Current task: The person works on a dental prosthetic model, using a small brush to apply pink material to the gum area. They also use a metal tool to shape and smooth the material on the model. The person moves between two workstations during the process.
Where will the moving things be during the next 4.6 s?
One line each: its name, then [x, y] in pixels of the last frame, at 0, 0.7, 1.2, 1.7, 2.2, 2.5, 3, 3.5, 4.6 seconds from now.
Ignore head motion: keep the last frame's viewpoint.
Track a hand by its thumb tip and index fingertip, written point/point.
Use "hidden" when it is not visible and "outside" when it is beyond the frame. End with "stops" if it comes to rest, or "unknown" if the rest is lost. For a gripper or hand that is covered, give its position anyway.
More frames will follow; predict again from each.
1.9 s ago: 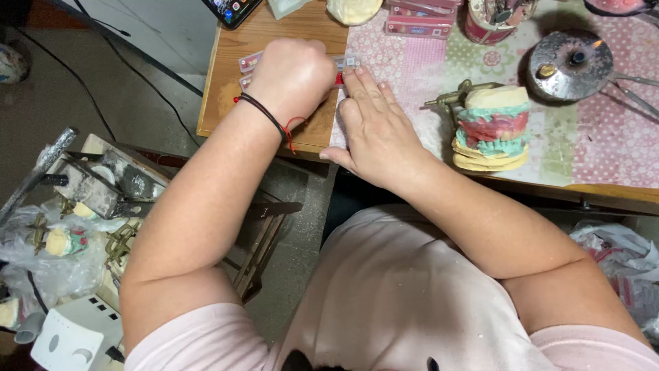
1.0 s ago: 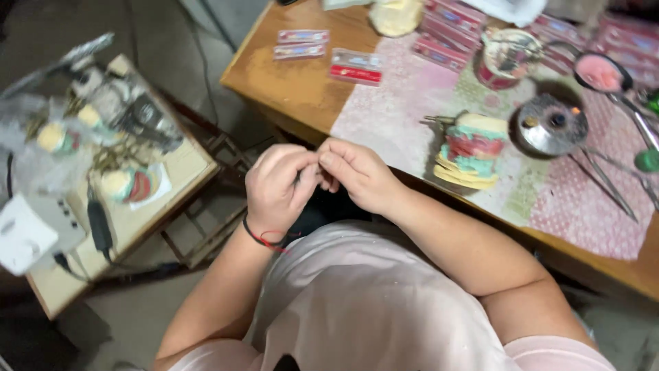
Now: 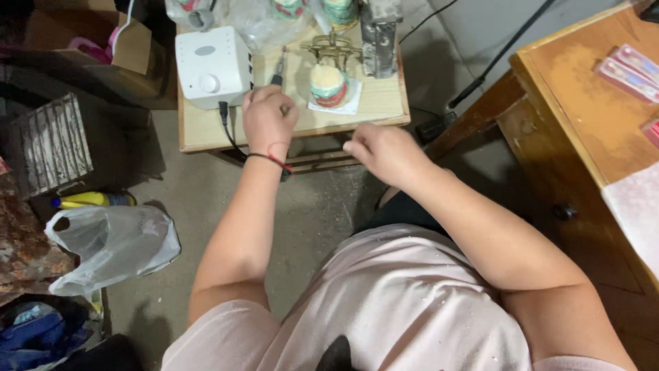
dark rotary handpiece with purple bur: [275, 88] [328, 138] [401, 137] [410, 144] [405, 140] [415, 157] stops
small artificial tooth: hidden hidden hidden hidden [402, 135] [417, 145] [422, 145] [421, 141] [420, 149]
left hand: [291, 103]/[290, 103] [339, 158]/[339, 151] [267, 114]/[278, 107] [286, 121]/[289, 95] [401, 131]/[397, 136] [421, 146]/[416, 142] [424, 145]/[421, 141] [422, 143]/[421, 139] [424, 151]/[420, 151]
right hand: [348, 147]/[356, 145] [327, 116]/[309, 106] [403, 109]/[392, 111] [427, 119]/[411, 138] [405, 142]/[407, 141] [401, 157]/[425, 161] [409, 157]/[423, 164] [411, 154]/[421, 160] [414, 164]/[431, 160]

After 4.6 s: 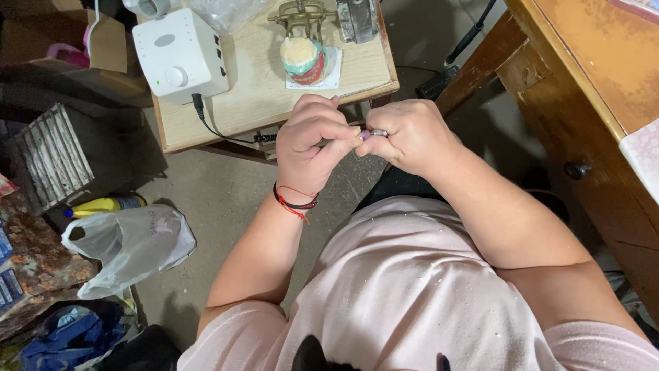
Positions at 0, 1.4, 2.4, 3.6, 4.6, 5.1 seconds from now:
dark rotary handpiece with purple bur: [379, 133] [405, 120] [394, 117] [380, 107] [249, 74] [255, 84]
left hand: [362, 133]/[357, 134] [360, 124]/[358, 121] [362, 132]/[362, 129] [360, 161]/[361, 162] [272, 111]/[263, 109] [505, 161]/[522, 152]
right hand: [355, 149]/[380, 138] [365, 122]/[369, 133] [370, 128]/[370, 129] [344, 72]/[356, 82] [436, 143]/[442, 134] [439, 163]/[449, 158]

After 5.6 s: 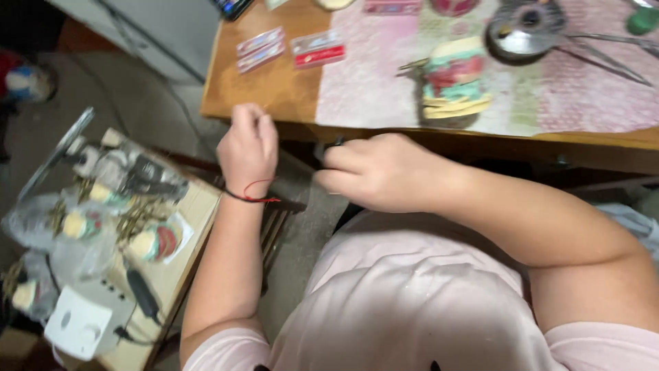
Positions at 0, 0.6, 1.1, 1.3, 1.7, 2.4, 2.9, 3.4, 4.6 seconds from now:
dental model with pink wax gums on a hinged articulator: [453, 80] [453, 80] [453, 80] [453, 80] [455, 94] [459, 85] [477, 91] stops
metal wax spatula with round handle: [608, 62] [608, 62] [581, 58] [624, 29] [595, 34] [594, 33] [598, 43] [592, 38] [559, 77]
left hand: [264, 117]/[257, 115] [354, 49]/[353, 48] [373, 28]/[392, 20] [441, 59]/[470, 10] [468, 42]/[499, 23] [487, 55]/outside [502, 61]/[523, 13] [497, 60]/[520, 9] [484, 59]/[510, 16]
right hand: [322, 183]/[337, 179] [606, 63]/[607, 60] [574, 67]/[604, 31] [591, 11]/[586, 2] [604, 25]/[575, 21] [614, 20]/[575, 14] [592, 27]/[573, 23] [589, 28]/[571, 21] [536, 63]/[556, 70]

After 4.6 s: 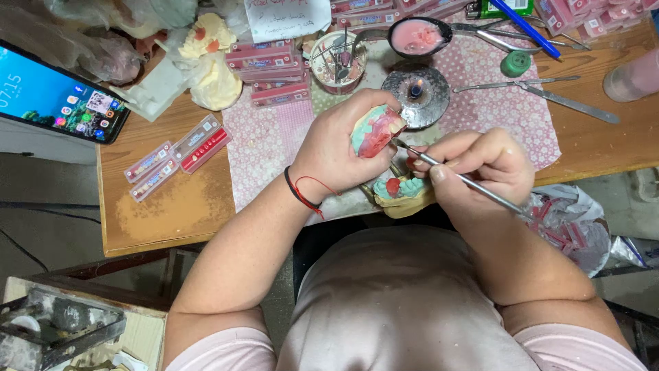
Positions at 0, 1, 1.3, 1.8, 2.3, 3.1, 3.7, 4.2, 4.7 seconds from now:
metal wax spatula with round handle: [461, 178] [458, 179] [455, 180] [450, 184] [440, 188] [493, 174] [408, 138] hidden hidden
left hand: [386, 150]/[396, 109] [383, 149]/[395, 107] [384, 150]/[394, 108] [380, 149]/[391, 109] [387, 151]/[397, 99] [387, 146]/[394, 108] [382, 152]/[378, 138] [379, 150]/[400, 113] [378, 149]/[399, 113]
right hand: [435, 168]/[456, 172] [427, 160]/[450, 177] [425, 162]/[451, 177] [416, 169]/[443, 180] [402, 168]/[407, 176] [434, 153]/[429, 141] [392, 123]/[387, 127] unknown

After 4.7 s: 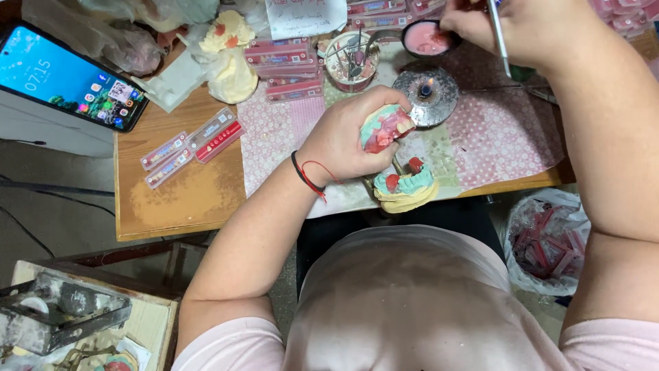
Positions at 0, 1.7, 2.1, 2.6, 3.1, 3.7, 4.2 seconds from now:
dental model with pink wax gums on a hinged articulator: [395, 156] [376, 162] [377, 171] [383, 169] [376, 165] [364, 162] [359, 155]
metal wax spatula with round handle: hidden [495, 45] [498, 93] [497, 111] stops
plastic squeeze bottle of pink liquid: [636, 86] [636, 86] [636, 86] [636, 86] [636, 86] [632, 84] [453, 160]
left hand: [384, 146]/[407, 112] [393, 159]/[394, 124] [397, 169]/[405, 135] [407, 171]/[425, 141] [391, 160]/[425, 139] [386, 158]/[415, 137] [396, 157]/[407, 134]

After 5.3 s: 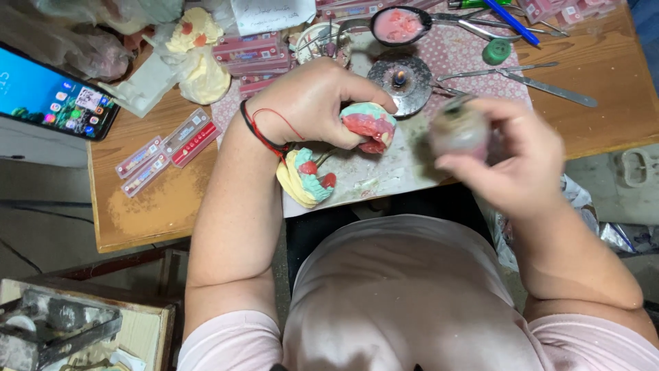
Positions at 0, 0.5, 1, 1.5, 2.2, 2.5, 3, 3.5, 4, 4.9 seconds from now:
plastic squeeze bottle of pink liquid: [460, 134] outside [618, 47] stops
flat-handled metal scalpel: [551, 90] [551, 90] [528, 81] [527, 66] [398, 130] [396, 131] [393, 133] [392, 137] hidden hidden
left hand: [375, 144]/[392, 114] [348, 139]/[390, 119] [355, 146]/[393, 124] [375, 151]/[395, 125] [379, 156]/[392, 136] [378, 157]/[390, 137] [379, 157]/[387, 141] [380, 161]/[384, 141] [385, 163]/[390, 142] [376, 157]/[395, 132]
right hand: [445, 160]/[479, 108] [626, 51]/outside [548, 89]/[547, 78] [534, 81]/[522, 63] [399, 145]/[440, 118] [396, 148]/[435, 119] [397, 148]/[433, 122] [402, 151]/[435, 130] [399, 151]/[432, 130] [456, 142]/[503, 142]

